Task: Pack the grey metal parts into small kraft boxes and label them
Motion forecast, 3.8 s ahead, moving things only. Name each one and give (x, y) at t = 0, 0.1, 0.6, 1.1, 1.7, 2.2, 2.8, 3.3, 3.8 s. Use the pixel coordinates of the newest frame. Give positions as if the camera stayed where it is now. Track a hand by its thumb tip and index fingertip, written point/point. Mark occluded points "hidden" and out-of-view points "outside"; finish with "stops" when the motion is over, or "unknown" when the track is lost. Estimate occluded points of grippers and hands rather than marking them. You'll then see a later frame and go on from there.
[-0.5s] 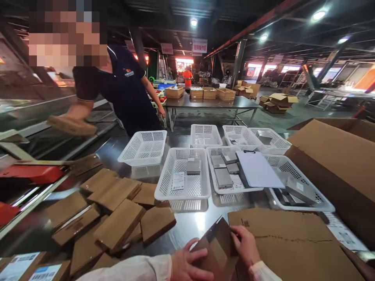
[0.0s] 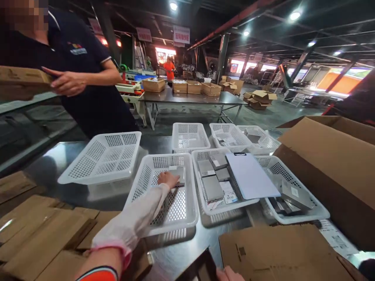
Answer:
grey metal part: (177, 176) (178, 176) (169, 200) outside outside hidden hidden hidden hidden
left hand: (180, 181)/(176, 181) (182, 177)/(175, 177) (162, 203)/(157, 189) outside outside unknown

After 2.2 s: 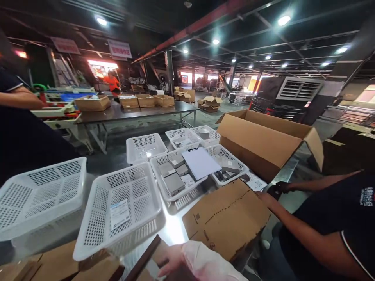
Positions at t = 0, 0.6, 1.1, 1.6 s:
small kraft box: (155, 269) (161, 273) (160, 277) (160, 276)

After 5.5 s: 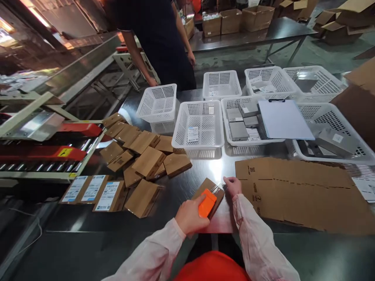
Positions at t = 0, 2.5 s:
orange tape dispenser: (205, 205) (182, 220)
left hand: (204, 219)/(205, 194) (195, 229)/(189, 209)
right hand: (220, 176)/(223, 182) (200, 176)/(201, 181)

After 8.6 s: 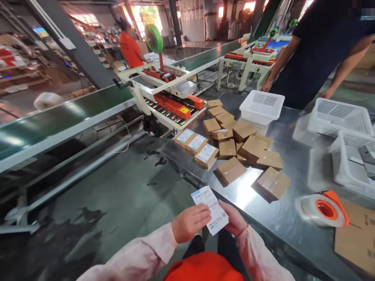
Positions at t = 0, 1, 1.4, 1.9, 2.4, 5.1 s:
stack of shipping labels: (210, 209) (213, 219) (201, 243) (192, 249) (195, 256) (233, 179)
left hand: (205, 224)/(214, 222) (209, 209)/(210, 210) (200, 223)/(199, 224) (189, 227)/(192, 226) (192, 229)/(194, 230) unknown

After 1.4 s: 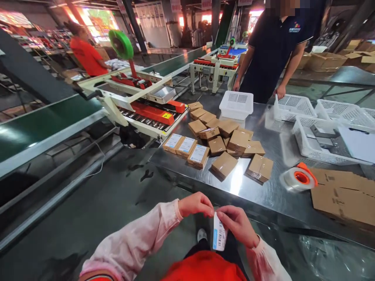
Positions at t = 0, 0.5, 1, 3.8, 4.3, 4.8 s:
stack of shipping labels: (220, 232) (214, 239) (218, 244) (230, 169) (231, 168) (227, 172)
left hand: (214, 215)/(213, 216) (206, 221)/(207, 220) (209, 222)/(209, 223) unknown
right hand: (216, 212)/(215, 217) (207, 219)/(210, 211) (211, 222)/(213, 210) (243, 178)/(231, 176) (230, 166)/(231, 166) (232, 153)/(233, 157)

